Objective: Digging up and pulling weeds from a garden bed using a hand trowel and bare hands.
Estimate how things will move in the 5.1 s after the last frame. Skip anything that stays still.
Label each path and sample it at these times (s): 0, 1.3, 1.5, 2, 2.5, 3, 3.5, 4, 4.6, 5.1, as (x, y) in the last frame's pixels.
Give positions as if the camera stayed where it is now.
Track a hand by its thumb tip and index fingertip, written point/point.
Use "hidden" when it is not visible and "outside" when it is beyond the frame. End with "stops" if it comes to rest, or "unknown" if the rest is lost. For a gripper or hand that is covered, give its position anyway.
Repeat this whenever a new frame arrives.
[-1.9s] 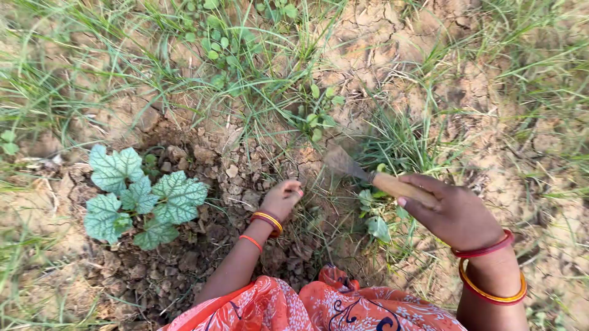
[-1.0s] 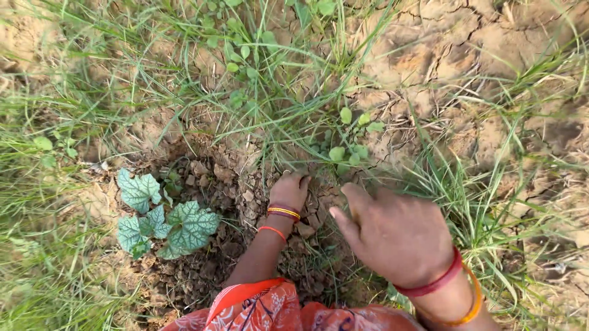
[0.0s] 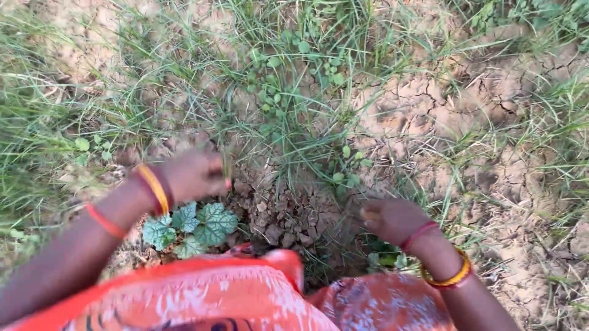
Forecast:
hand trowel with wooden handle: (363, 214) (296, 207) (300, 210) (309, 214) (306, 213) (297, 205) (287, 202) (283, 198) (288, 200) (261, 187)
left hand: (228, 187)/(225, 179) (292, 174)/(294, 166) (290, 169)/(296, 161) (300, 169)/(305, 163) (292, 163)/(289, 164) (259, 172)/(256, 171) (269, 185)/(280, 172) (283, 178)/(282, 176) (256, 182)/(255, 172) (257, 171)/(253, 162)
right hand: (366, 222)/(368, 210) (300, 238)/(303, 218) (302, 240)/(311, 220) (308, 238)/(324, 224) (304, 238)/(319, 223) (304, 233)/(314, 211) (301, 213)/(298, 207) (285, 222)/(290, 204) (291, 223)/(297, 201) (261, 206)/(272, 206)

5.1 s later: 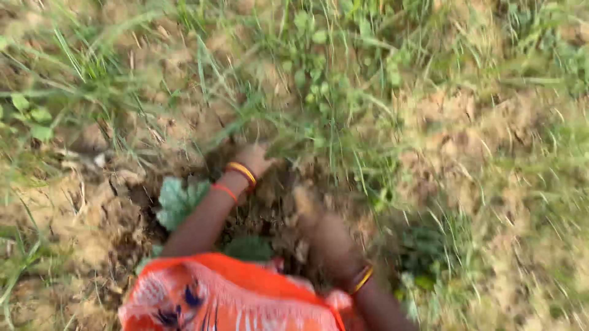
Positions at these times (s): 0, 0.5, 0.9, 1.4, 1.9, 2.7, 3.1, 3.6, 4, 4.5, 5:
hand trowel with wooden handle: (299, 190) (299, 192) (303, 197) (362, 196) (277, 165) (327, 172) (266, 152) (291, 168) (277, 142) (279, 148) (297, 176)
bunch of grassy weeds: hidden (252, 107) (248, 119) (255, 106) (263, 99) (222, 102) (264, 90) (211, 84) (267, 85) (276, 90) (219, 79)
left hand: (276, 160)/(267, 146) (280, 152)/(272, 149) (267, 151)/(261, 151) (258, 124)/(249, 117) (264, 115)/(264, 108) (235, 118)/(227, 116) (246, 113)/(247, 102) (219, 98)/(219, 98) (267, 112)/(254, 94) (256, 107)/(255, 104) (222, 105)/(217, 104)
right hand: (303, 219)/(312, 216) (305, 221)/(314, 200) (310, 231)/(317, 207) (400, 245)/(406, 208) (276, 201)/(288, 173) (356, 209)/(361, 178) (270, 184)/(278, 158) (309, 202)/(316, 176) (284, 166)/(293, 144) (286, 176)/(299, 154) (312, 208)/(318, 185)

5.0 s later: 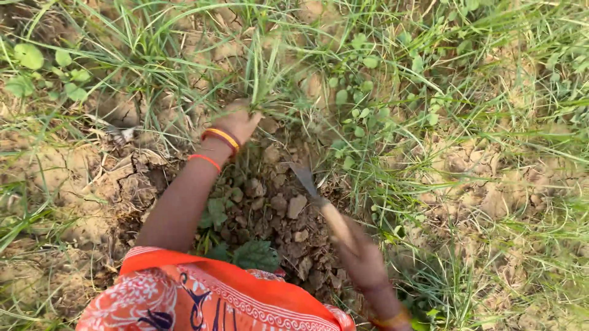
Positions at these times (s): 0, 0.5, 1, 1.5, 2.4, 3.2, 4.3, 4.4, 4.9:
hand trowel with wooden handle: (323, 203) (308, 135) (302, 151) (309, 149) (313, 139) (476, 230) (405, 289) (422, 300) (416, 272)
bunch of grassy weeds: (260, 87) (317, 80) (300, 69) (313, 70) (312, 57) (368, 118) (393, 222) (392, 220) (390, 210)
left hand: (261, 115)/(255, 112) (303, 102)/(298, 68) (301, 81)/(294, 90) (305, 90)/(299, 92) (296, 91)/(267, 95) (341, 152)/(323, 156) (371, 224)/(375, 218) (368, 226)/(372, 218) (372, 231)/(367, 224)
right hand: (334, 239)/(342, 217) (308, 164)/(319, 139) (298, 182)/(311, 158) (304, 183)/(318, 156) (313, 173)/(327, 145) (505, 280)/(495, 229) (414, 322)/(420, 301) outside/(440, 310) (417, 300)/(417, 279)

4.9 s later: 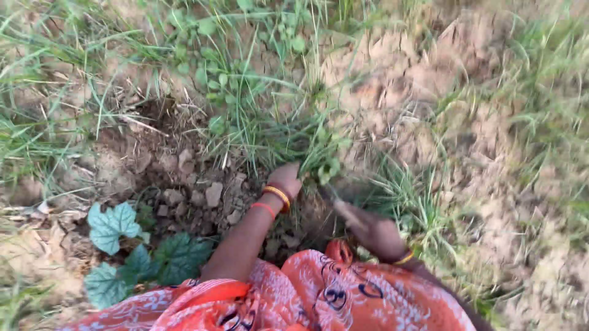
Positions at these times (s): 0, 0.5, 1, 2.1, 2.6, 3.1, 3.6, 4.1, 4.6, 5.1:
hand trowel with wooden handle: (337, 203) (340, 211) (355, 182) (356, 190) (334, 192) (338, 194) (360, 212) (328, 178) (327, 167) (331, 172)
bunch of grassy weeds: (316, 154) (276, 157) (325, 136) (254, 122) (305, 145) (317, 169) (252, 136) (252, 126) (298, 134) (287, 134)
left hand: (306, 183)/(303, 178) (264, 181)/(266, 164) (316, 161)/(312, 152) (250, 147)/(253, 150) (290, 173)/(288, 158) (297, 173)/(303, 166) (262, 170)/(267, 164) (251, 163)/(243, 152) (273, 154)/(271, 150) (274, 164)/(270, 156)
right hand: (349, 229)/(338, 210) (360, 235)/(355, 208) (368, 207)/(358, 184) (369, 211)/(369, 190) (349, 206)/(336, 188) (349, 208)/(351, 187) (390, 238)/(383, 201) (353, 197)/(340, 167) (348, 180)/(343, 155) (355, 193)/(349, 175)

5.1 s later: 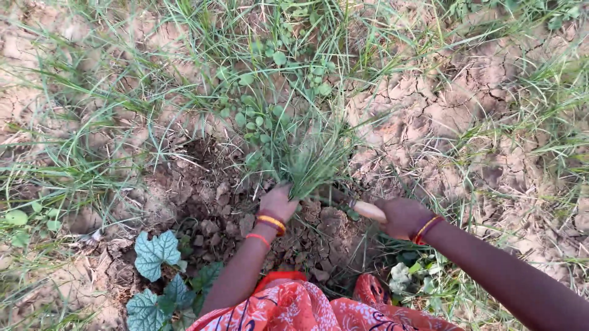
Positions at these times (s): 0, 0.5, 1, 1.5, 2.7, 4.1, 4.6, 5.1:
hand trowel with wooden handle: (355, 205) (366, 201) (330, 219) (324, 197) (314, 191) (281, 184) (328, 203) (319, 187)
bunch of grassy weeds: (310, 168) (200, 154) (282, 164) (302, 156) (239, 166) (199, 166) (234, 165) (296, 162)
left hand: (299, 198)/(294, 189) (211, 182)/(213, 174) (282, 193)/(266, 164) (289, 177)/(279, 169) (211, 185)/(211, 179) (216, 185)/(214, 176) (240, 192)/(234, 185) (287, 188)/(281, 172)
right hand: (380, 225)/(373, 207) (394, 224)/(374, 193) (350, 238)/(341, 218) (345, 214)/(339, 197) (336, 207)/(332, 190) (303, 200)/(292, 181) (360, 226)/(336, 194) (341, 207)/(323, 185)

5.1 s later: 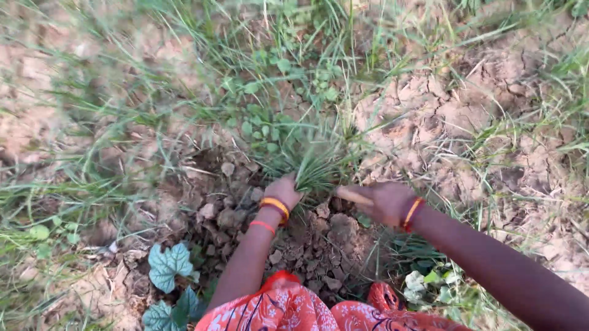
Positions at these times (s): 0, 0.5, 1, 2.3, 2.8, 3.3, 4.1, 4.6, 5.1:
hand trowel with wooden handle: (338, 191) (341, 187) (374, 188) (322, 184) (337, 176) (337, 193) (326, 193) (332, 174) (319, 172)
bunch of grassy weeds: (312, 165) (316, 170) (227, 158) (278, 145) (256, 160) (248, 158) (252, 152) (268, 144) (300, 144)
left hand: (304, 192)/(298, 176) (294, 197)/(289, 192) (249, 179)/(241, 172) (290, 168)/(279, 179) (251, 197)/(250, 184) (262, 187)/(247, 178) (259, 181)/(254, 185) (271, 175)/(258, 172) (294, 170)/(286, 161)
right hand: (361, 212)/(342, 189) (365, 203)/(355, 185) (400, 214)/(382, 182) (334, 201)/(324, 184) (355, 189)/(345, 171) (349, 212)/(337, 192) (345, 211)/(331, 191) (350, 200)/(339, 180) (327, 191)/(324, 174)

